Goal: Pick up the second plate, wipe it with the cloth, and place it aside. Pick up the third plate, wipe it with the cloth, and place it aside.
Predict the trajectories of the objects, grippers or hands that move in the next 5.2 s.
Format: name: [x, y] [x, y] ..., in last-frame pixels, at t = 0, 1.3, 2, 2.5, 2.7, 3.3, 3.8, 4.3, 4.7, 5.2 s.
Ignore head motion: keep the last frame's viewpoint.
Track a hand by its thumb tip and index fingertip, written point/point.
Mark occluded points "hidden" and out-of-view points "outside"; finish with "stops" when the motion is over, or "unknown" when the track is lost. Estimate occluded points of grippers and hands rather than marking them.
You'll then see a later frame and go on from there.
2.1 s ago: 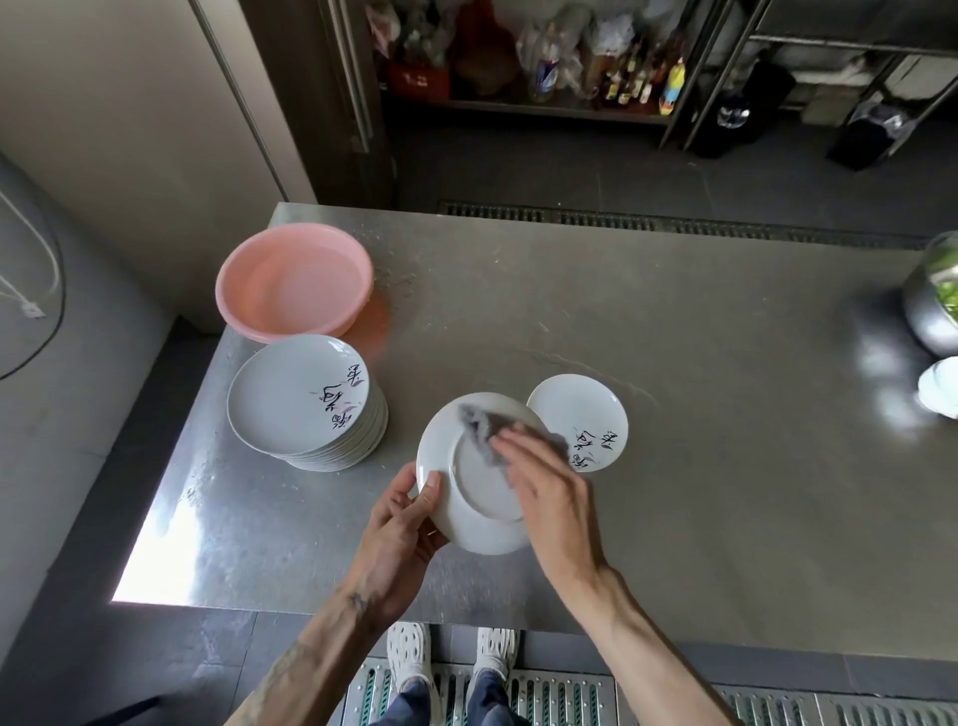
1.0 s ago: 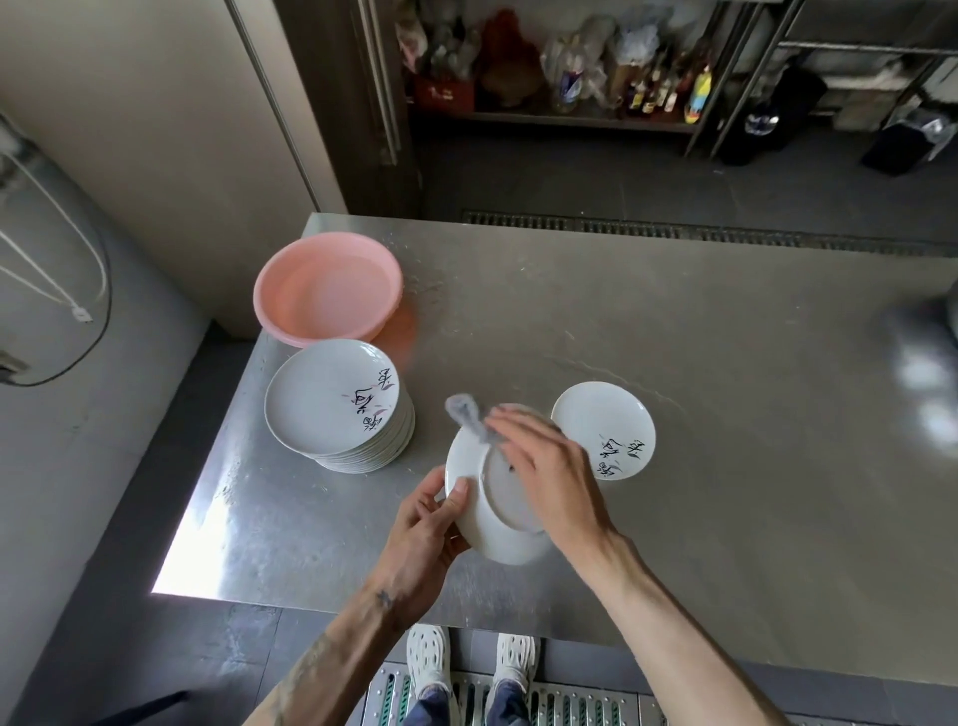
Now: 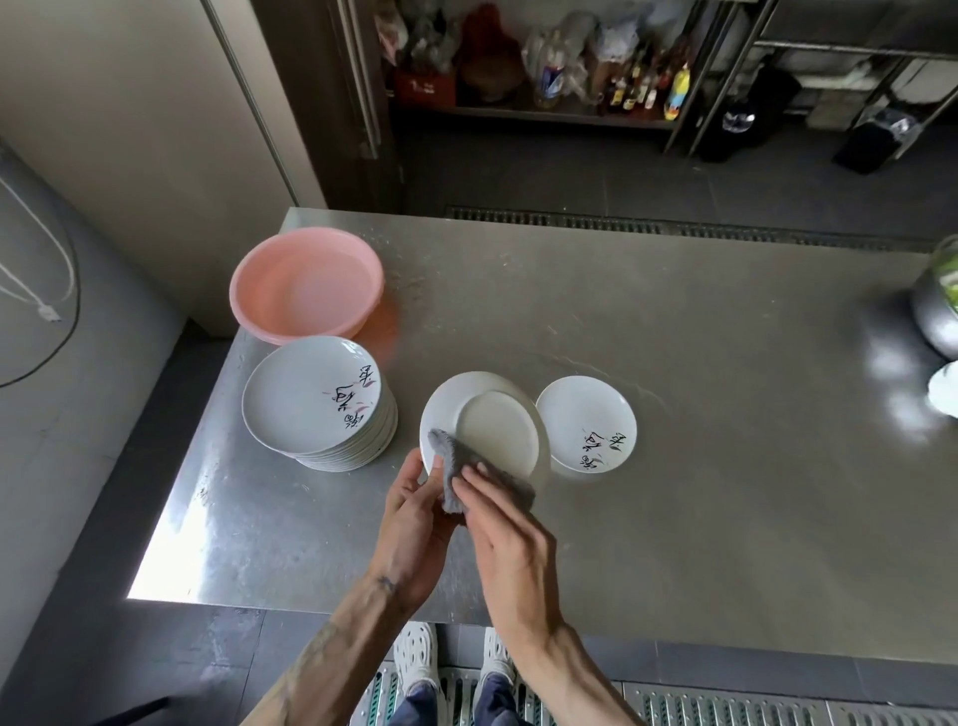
white plate with black calligraphy: [485, 445] [475, 443] [503, 468] [553, 450] [557, 437] [582, 419] [588, 424] stops
gray cloth: [470, 470] [535, 433] [542, 406] [592, 457] [616, 450] [637, 443] [653, 441] [520, 430] [400, 390] [393, 389]
left hand: [448, 460]/[462, 446] [435, 453]/[447, 433] [468, 465]/[482, 457] [530, 463]/[537, 469] [530, 463]/[543, 439] [558, 457]/[528, 392] [563, 464]/[533, 403] [437, 432]/[441, 415] [283, 421]/[252, 400] [257, 407]/[242, 390]
right hand: [478, 507]/[462, 475] [536, 468]/[537, 442] [550, 422]/[538, 415] [599, 422]/[598, 435] [619, 433]/[617, 430] [629, 442]/[638, 441] [653, 446]/[664, 447] [523, 421]/[526, 423] [407, 376]/[411, 380] [398, 375]/[405, 383]

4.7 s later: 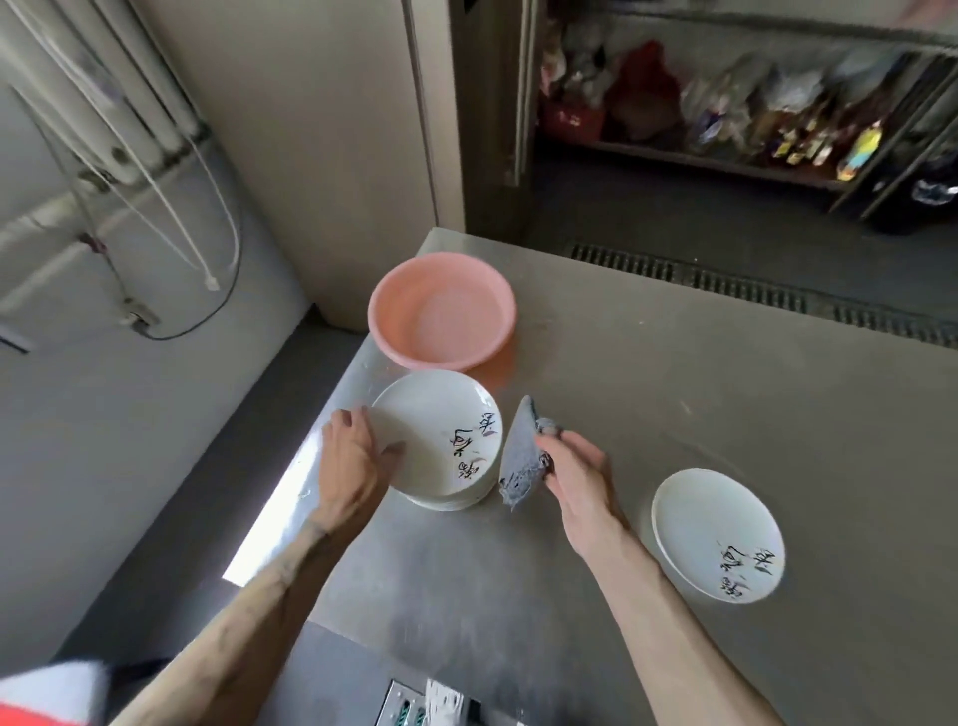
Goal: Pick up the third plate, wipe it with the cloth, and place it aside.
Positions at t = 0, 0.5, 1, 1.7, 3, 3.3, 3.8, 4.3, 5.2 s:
white plate with black calligraphy: [433, 433] [434, 434] [575, 500] [579, 573] stops
gray cloth: [524, 454] [515, 450] [595, 471] [566, 520] [547, 586] [542, 585] [575, 549] [610, 550] [536, 586]
left hand: [398, 453]/[374, 424] [380, 436]/[370, 415] [521, 487]/[522, 464] [566, 610]/[525, 517] [562, 626]/[523, 517] stops
right hand: [533, 440]/[538, 445] [525, 437]/[529, 446] [601, 494]/[590, 472] [557, 538]/[552, 527] [560, 622]/[549, 599] [551, 618]/[538, 591] [579, 580]/[567, 561] [619, 609]/[607, 570] [551, 615]/[536, 596]

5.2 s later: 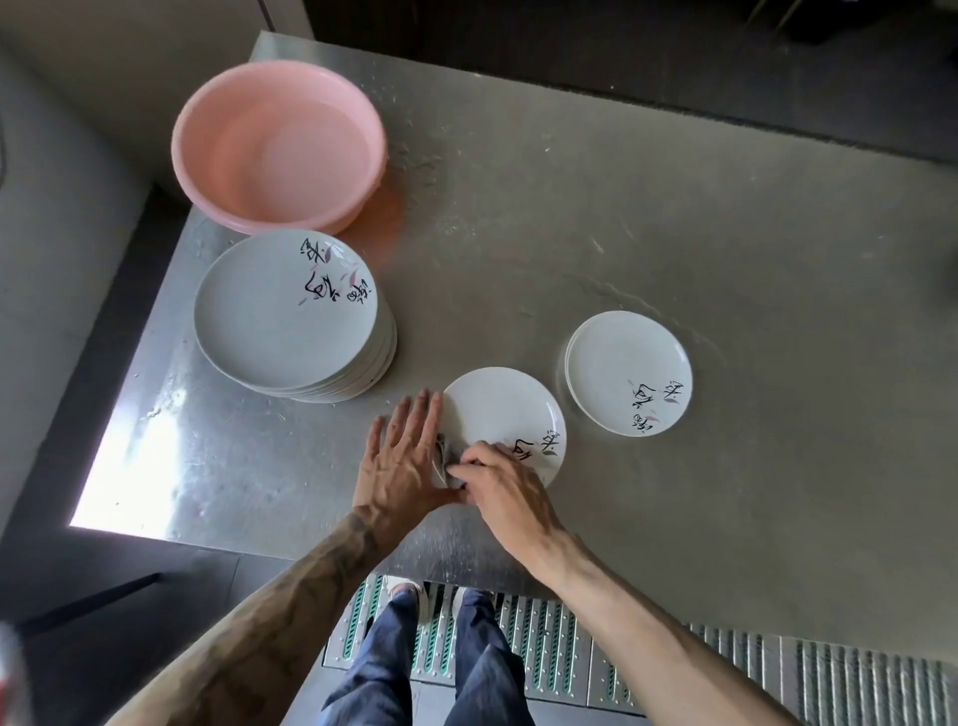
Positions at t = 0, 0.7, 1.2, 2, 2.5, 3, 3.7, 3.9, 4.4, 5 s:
white plate with black calligraphy: [500, 434] [502, 434] [498, 438] [500, 442] [503, 443] [504, 443] [506, 428] [525, 432] [517, 453] [525, 454]
gray cloth: [448, 461] [489, 466] [526, 412] [513, 396] [523, 456] [546, 452] [593, 435] [586, 386] [541, 352] [485, 388]
left hand: [483, 496]/[431, 393] [488, 496]/[433, 391] [484, 497]/[437, 390] [477, 496]/[442, 387] [480, 495]/[439, 388] [484, 502]/[437, 394] [480, 471]/[495, 441] [498, 445]/[490, 463] [473, 449]/[496, 449] [470, 448]/[498, 454]
right hand: [466, 486]/[449, 470] [508, 483]/[491, 469] [548, 454]/[531, 433] [540, 430]/[523, 415] [528, 495]/[518, 476] [556, 492]/[552, 466] [599, 450]/[604, 428] [591, 404]/[591, 381] [578, 409]/[564, 359] [527, 427]/[486, 385]

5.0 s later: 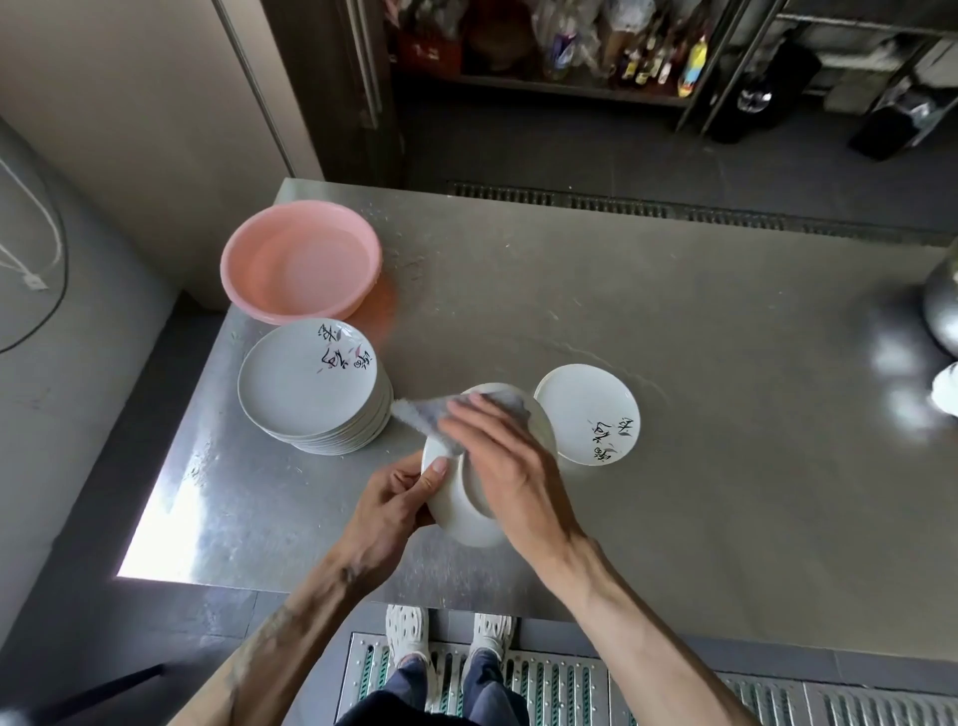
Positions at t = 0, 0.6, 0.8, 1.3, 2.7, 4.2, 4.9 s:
white plate with black calligraphy: [488, 464] [493, 457] [484, 461] [472, 455] [452, 428] [471, 464] [526, 454]
gray cloth: [454, 415] [452, 418] [489, 396] [498, 405] [446, 456] [463, 392] [567, 454]
left hand: [446, 460]/[470, 468] [441, 454]/[470, 459] [434, 453]/[466, 455] [423, 451]/[456, 451] [402, 445]/[433, 438] [426, 457]/[456, 459] [493, 477]/[494, 492]
right hand: [486, 441]/[454, 412] [477, 453]/[441, 418] [520, 433]/[499, 393] [521, 448]/[500, 407] [474, 493]/[441, 457] [486, 422]/[460, 388] [574, 419]/[573, 426]

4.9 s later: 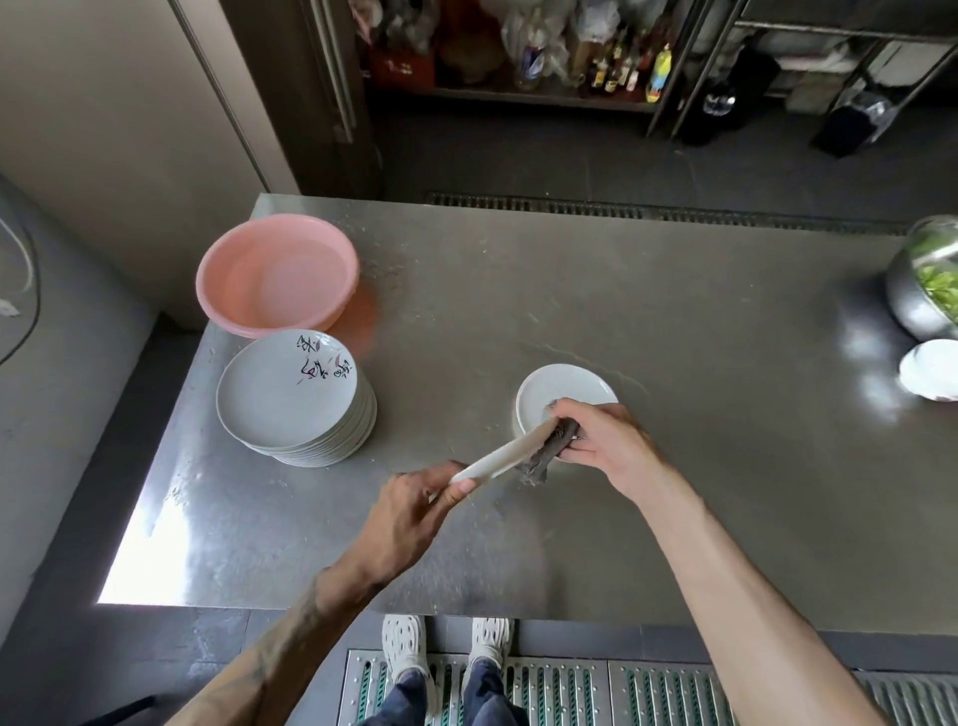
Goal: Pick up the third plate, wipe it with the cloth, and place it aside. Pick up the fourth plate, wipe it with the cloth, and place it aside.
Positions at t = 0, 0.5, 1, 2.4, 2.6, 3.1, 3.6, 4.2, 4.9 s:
white plate with black calligraphy: [506, 452] [540, 432] [573, 409] [565, 408] stops
white plate with black calligraphy: [287, 389] [287, 389] [287, 389] [287, 389] [288, 390] [331, 382] [452, 471] [453, 479] [448, 478]
gray cloth: [548, 451] [615, 427] [632, 426] [357, 338] [348, 346] [398, 346] [490, 433] [428, 442] [458, 427]
left hand: [474, 476]/[476, 492] [519, 486]/[481, 414] [551, 450]/[539, 377] [238, 418]/[217, 405] [236, 419]/[221, 405] [265, 402]/[259, 374] [396, 480]/[408, 443] [449, 528]/[401, 451] [447, 528]/[396, 448]
right hand: [554, 416]/[552, 423] [599, 448]/[602, 446] [623, 436]/[628, 428] [383, 357]/[367, 352] [364, 365]/[353, 361] [411, 370]/[401, 358] [503, 465]/[494, 445] [425, 466]/[427, 451] [456, 451]/[452, 435]

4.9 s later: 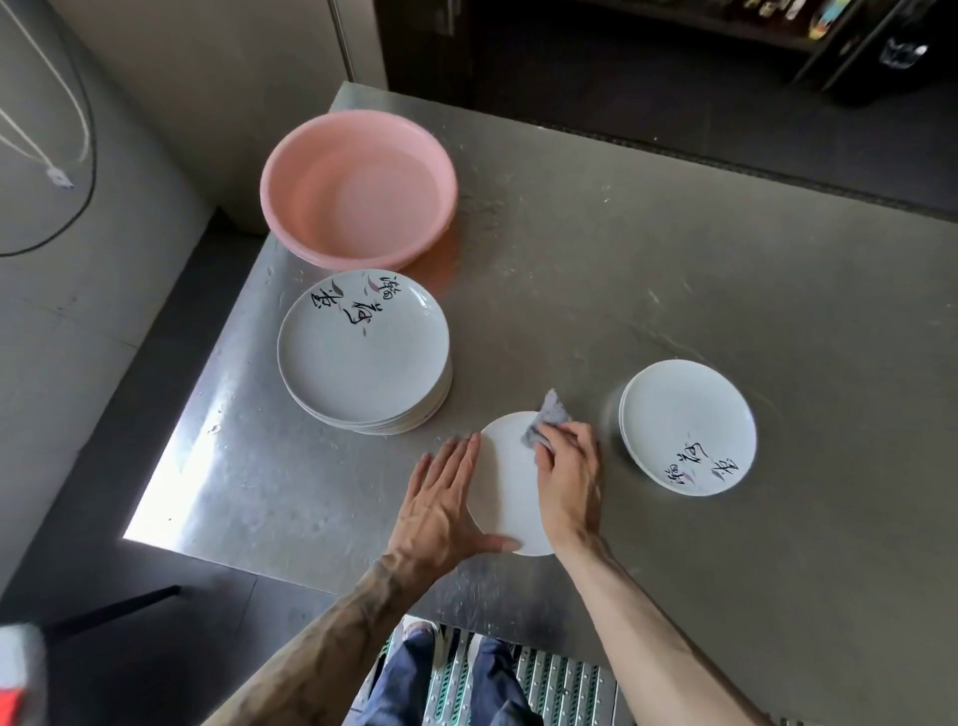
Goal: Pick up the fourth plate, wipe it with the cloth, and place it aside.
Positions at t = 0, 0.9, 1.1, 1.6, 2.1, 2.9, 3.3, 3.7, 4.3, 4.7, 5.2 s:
gray cloth: [548, 422] [495, 448] [512, 434] [571, 450] [504, 483] [486, 495] [557, 443] [564, 432] [521, 499] [515, 505] [566, 464]
right hand: [542, 451]/[539, 430] [500, 477]/[493, 455] [508, 458]/[506, 435] [569, 487]/[565, 460] [501, 507]/[495, 486] [490, 513]/[480, 489] [561, 478]/[549, 455] [583, 467]/[567, 447] [521, 527]/[511, 508] [519, 531]/[509, 515] [582, 499]/[564, 482]

